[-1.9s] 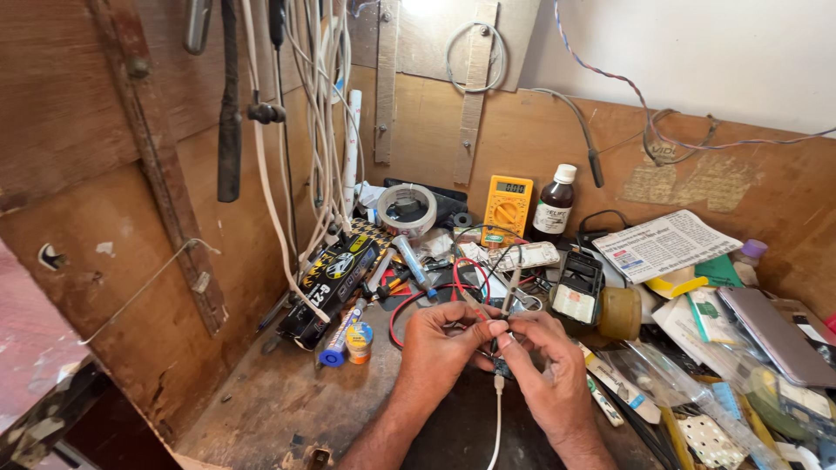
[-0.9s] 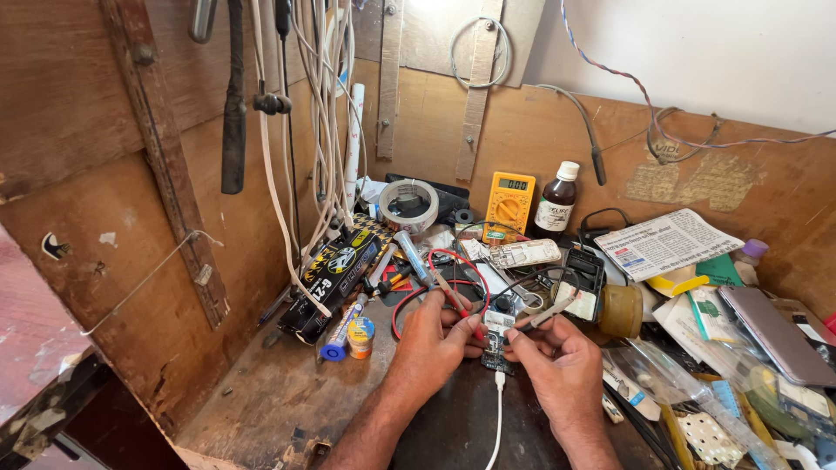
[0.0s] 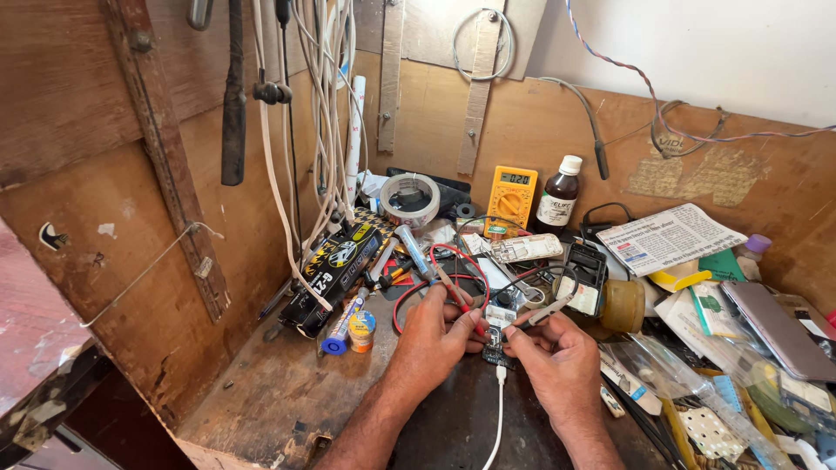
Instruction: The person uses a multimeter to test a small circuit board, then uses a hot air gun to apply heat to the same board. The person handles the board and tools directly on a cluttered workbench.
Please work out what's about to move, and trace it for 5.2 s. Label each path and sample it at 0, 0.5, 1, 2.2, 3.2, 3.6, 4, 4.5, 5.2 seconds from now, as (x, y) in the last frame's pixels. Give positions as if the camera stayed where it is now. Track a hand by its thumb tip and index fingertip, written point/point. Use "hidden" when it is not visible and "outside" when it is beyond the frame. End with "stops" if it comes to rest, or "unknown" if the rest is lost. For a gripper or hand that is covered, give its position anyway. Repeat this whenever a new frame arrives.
small blue circuit board: (498, 333) (498, 333) (498, 333) (498, 333) (498, 333) (509, 323) (504, 321) (493, 293) (497, 289)
white charging cable: (500, 418) (500, 418) (500, 418) (500, 418) (500, 418) (495, 420) (470, 421) (452, 418) (451, 442)
red multimeter probe: (460, 300) (458, 299) (459, 299) (460, 297) (457, 324) (431, 292) stops
black multimeter probe: (545, 312) (545, 311) (546, 314) (542, 306) (467, 290) (444, 290) stops
left hand: (476, 312)/(469, 304) (476, 314)/(469, 306) (476, 314)/(469, 306) (480, 315)/(471, 305) (448, 275)/(429, 284) (513, 340)/(478, 313) (499, 344)/(470, 326) (484, 296)/(492, 299) (503, 308)/(492, 315)
right hand: (511, 331)/(514, 324) (510, 331)/(513, 324) (510, 331)/(513, 324) (511, 327)/(514, 313) (514, 320)/(516, 314) (551, 309)/(550, 304) (556, 311)/(550, 308) (476, 348)/(487, 365) (490, 348)/(484, 361)

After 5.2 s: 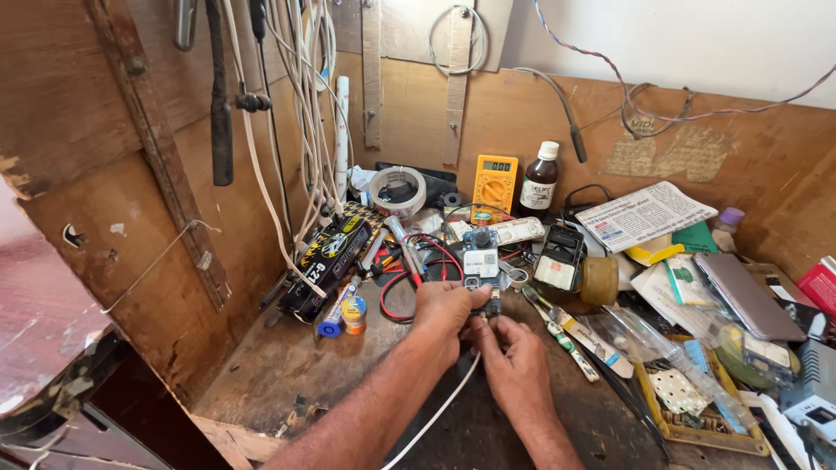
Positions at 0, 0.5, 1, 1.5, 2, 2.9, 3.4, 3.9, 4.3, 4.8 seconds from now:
small blue circuit board: (481, 268) (479, 273) (487, 269) (490, 264) (488, 236) (480, 315) stops
white charging cable: (443, 407) (447, 412) (448, 412) (452, 416) (454, 413) (457, 407) (417, 397) (377, 344) (383, 329) (360, 396)
left hand: (488, 286)/(478, 293) (488, 289)/(482, 290) (495, 285)/(487, 280) (497, 285)/(489, 280) (493, 250)/(481, 248) (483, 316)/(472, 320) (456, 279)/(451, 274) (392, 173)/(392, 171) (401, 151)/(402, 149) (385, 231)/(386, 228)
right hand: (476, 322)/(472, 334) (488, 317)/(476, 329) (492, 315)/(481, 330) (493, 313)/(484, 332) (515, 314)/(504, 330) (510, 313)/(502, 323) (519, 310)/(506, 321) (515, 311)/(501, 319) (514, 310)/(499, 320) (509, 314)/(499, 323)

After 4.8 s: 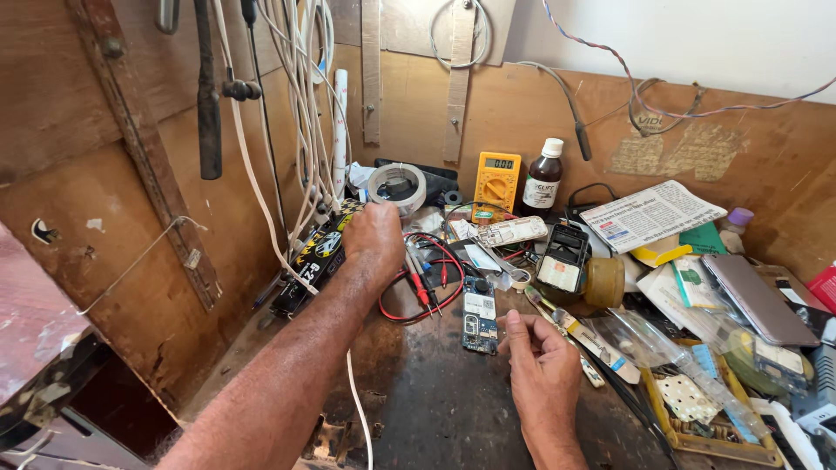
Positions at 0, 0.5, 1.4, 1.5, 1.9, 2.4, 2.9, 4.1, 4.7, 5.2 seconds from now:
white charging cable: (357, 398) (402, 362) (439, 295) stops
red multimeter probe: (417, 279) (417, 279) (441, 241) (453, 257) (510, 270) (537, 263) (529, 267) (532, 261) stops
black multimeter probe: (426, 278) (426, 278) (453, 239) (466, 255) (490, 274) (459, 289) stops
left hand: (384, 228)/(386, 225) (391, 231)/(391, 224) (454, 216)/(447, 213) (462, 232)/(455, 228) (528, 292)/(508, 295) (493, 195)/(495, 193) (495, 198)/(499, 194) (497, 187)/(490, 189) (496, 190)/(488, 183) (498, 189)/(493, 183)
right hand: (511, 316)/(500, 324) (512, 315)/(500, 323) (512, 315)/(499, 324) (516, 314)/(498, 323) (506, 312)/(499, 304) (518, 307)/(499, 318) (511, 316)/(496, 325) (511, 302)/(495, 317) stops

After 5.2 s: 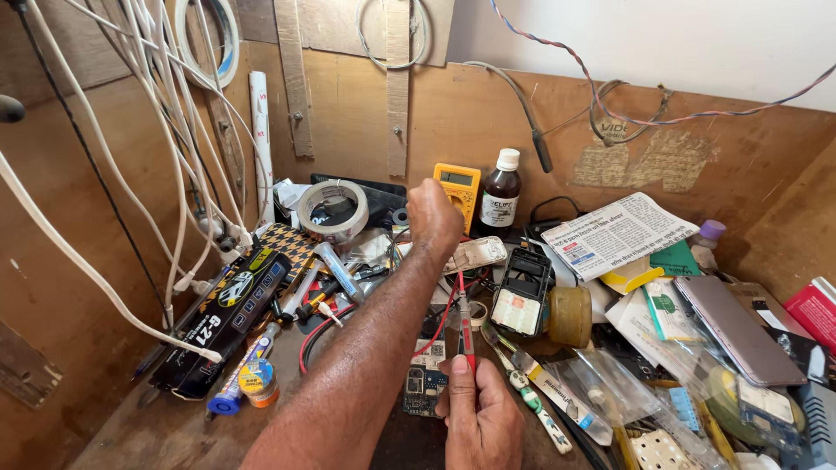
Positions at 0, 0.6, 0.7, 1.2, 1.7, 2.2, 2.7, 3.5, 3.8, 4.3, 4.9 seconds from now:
red multimeter probe: (466, 332) (472, 331) (470, 331) (482, 334) (479, 326) (448, 331) (461, 334) (477, 349) (475, 357) (467, 360) (465, 361)
black multimeter probe: (390, 351) (390, 351) (390, 351) (450, 316) (390, 319) (366, 309) (368, 305) (357, 315) (361, 321) (363, 329) (366, 330)
left hand: (450, 207)/(444, 200) (450, 208)/(442, 214) (439, 213)/(433, 215) (462, 331)/(456, 349) (396, 321)/(407, 324) (384, 325)/(392, 313) (388, 325)/(391, 313) (376, 327)/(378, 316) (384, 342)/(381, 331) (385, 345)/(379, 335) (389, 348)/(381, 339)
right hand: (458, 353)/(441, 372) (465, 356)/(446, 369) (465, 358)/(446, 373) (475, 357)/(449, 366) (484, 356)/(455, 368) (457, 364)/(450, 347) (423, 353)/(426, 344) (446, 363)/(448, 350) (451, 375)/(450, 362) (436, 378)/(437, 357) (435, 379)/(437, 364)

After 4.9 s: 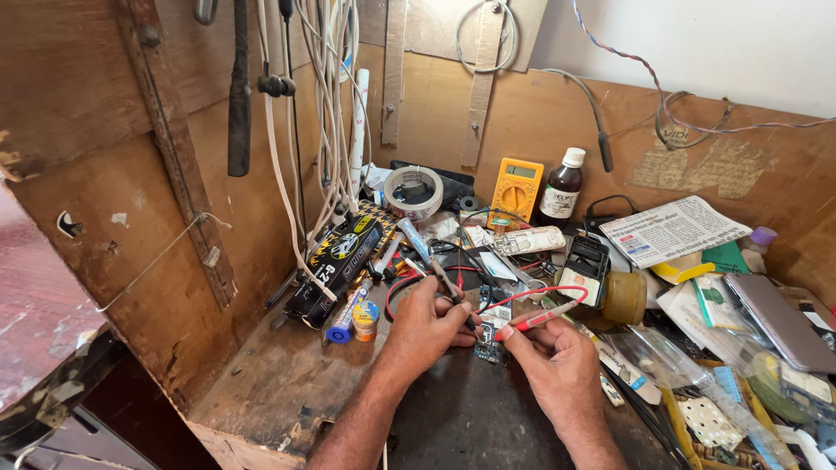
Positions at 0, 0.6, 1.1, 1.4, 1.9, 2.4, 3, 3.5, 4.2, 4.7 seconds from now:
black multimeter probe: (452, 287) (454, 288) (453, 287) (453, 285) (452, 288) (451, 286) (453, 287) (454, 287) (469, 282) (471, 285)
left hand: (467, 306)/(459, 299) (467, 304)/(461, 298) (467, 304)/(461, 299) (468, 306)/(460, 299) (466, 306)/(460, 298) (466, 306)/(461, 298) (466, 306)/(461, 298) (468, 307)/(462, 299) (482, 302)/(485, 301) (489, 310)/(491, 310)

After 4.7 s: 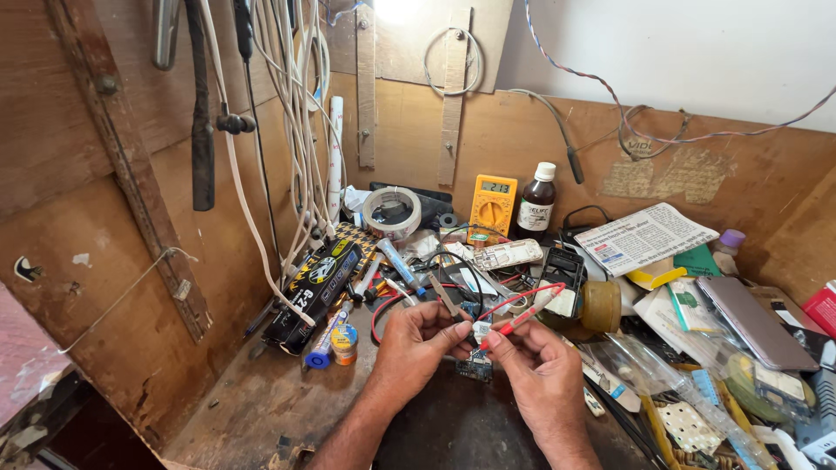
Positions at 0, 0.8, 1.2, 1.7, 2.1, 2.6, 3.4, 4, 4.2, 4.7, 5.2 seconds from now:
red multimeter probe: (516, 321) (487, 318) (485, 324) (473, 323) (471, 325) (470, 323) (469, 323) (474, 326) stops
black multimeter probe: (448, 302) (467, 302) (469, 314) (457, 312) (454, 312) (453, 311) (456, 313) (462, 321) (462, 323) (463, 326) (467, 329)
left hand: (465, 326)/(468, 325) (471, 323)/(477, 330) (474, 214)/(468, 215) (487, 212)/(487, 217) (489, 219)/(489, 221) (487, 222)/(492, 221) (487, 203)/(488, 198) (494, 215)/(479, 205) stops
right hand: (493, 339)/(490, 329) (478, 348)/(485, 343) stops

